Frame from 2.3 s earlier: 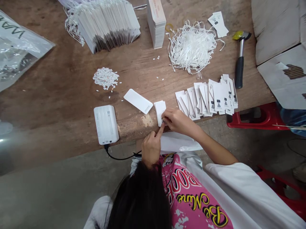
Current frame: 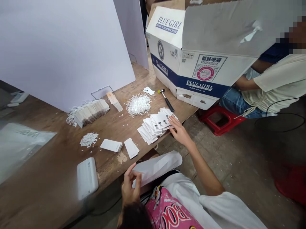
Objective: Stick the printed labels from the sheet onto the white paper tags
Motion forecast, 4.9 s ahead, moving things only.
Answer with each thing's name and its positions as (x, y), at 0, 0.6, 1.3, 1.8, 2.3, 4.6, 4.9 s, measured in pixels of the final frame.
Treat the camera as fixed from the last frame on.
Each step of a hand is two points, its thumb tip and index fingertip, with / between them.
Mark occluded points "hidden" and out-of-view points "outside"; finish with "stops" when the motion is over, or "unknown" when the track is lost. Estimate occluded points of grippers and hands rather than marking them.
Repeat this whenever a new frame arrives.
blank white glossy backing sheet: (157, 168) (166, 159) (188, 152) (184, 143) (191, 146) (124, 174) (84, 166)
left hand: (139, 172)/(134, 163) (150, 143)/(146, 137) (167, 127)/(165, 126) (167, 136)/(155, 128) (175, 139)/(162, 128) (99, 186)/(94, 159) (31, 194)/(21, 177)
right hand: (170, 127)/(167, 120) (199, 150)/(194, 139) (218, 153)/(209, 148) (219, 159)/(207, 155) (225, 160)/(211, 149) unknown

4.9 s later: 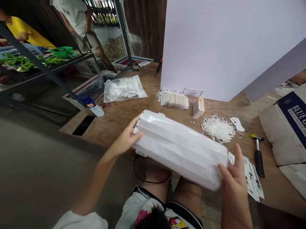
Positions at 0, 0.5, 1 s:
blank white glossy backing sheet: (180, 148) (134, 87) (135, 86)
left hand: (145, 131)/(141, 114) (122, 89)/(112, 80) (142, 108)/(134, 101)
right hand: (220, 160)/(235, 146) (230, 176)/(242, 164) (262, 224)/(269, 213)

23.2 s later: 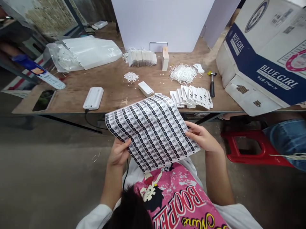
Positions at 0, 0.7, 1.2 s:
sheet of black-and-white printed labels: (152, 132) (167, 120) (173, 156)
left hand: (131, 138)/(125, 128) (146, 131)/(144, 115) (168, 141)/(182, 124)
right hand: (184, 133)/(178, 122) (218, 128)/(213, 110) (173, 129)/(165, 120)

